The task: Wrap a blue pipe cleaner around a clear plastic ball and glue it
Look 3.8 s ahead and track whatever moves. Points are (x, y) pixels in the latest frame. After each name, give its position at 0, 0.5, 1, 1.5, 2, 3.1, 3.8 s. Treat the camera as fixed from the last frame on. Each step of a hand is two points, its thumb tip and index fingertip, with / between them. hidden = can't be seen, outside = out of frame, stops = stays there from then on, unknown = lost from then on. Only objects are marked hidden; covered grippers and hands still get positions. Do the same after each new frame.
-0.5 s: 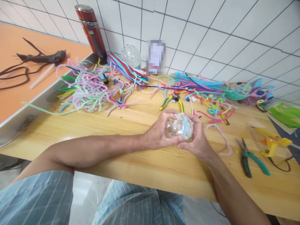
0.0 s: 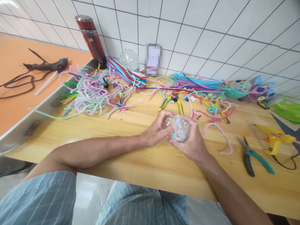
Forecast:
clear plastic ball with blue pipe cleaner band: (178, 128) (176, 130) (175, 130) (174, 128) (175, 120) (174, 119) (179, 121)
left hand: (177, 128)/(173, 118) (176, 124)/(171, 122) (177, 124)/(176, 117) (176, 123)/(177, 118) (172, 106)/(177, 111) (167, 105)/(178, 113) (180, 138)/(178, 108)
right hand: (169, 139)/(181, 117) (168, 137)/(179, 118) (167, 138)/(178, 119) (169, 137)/(177, 119) (176, 139)/(191, 111) (196, 127)/(195, 112) (188, 128)/(188, 113)

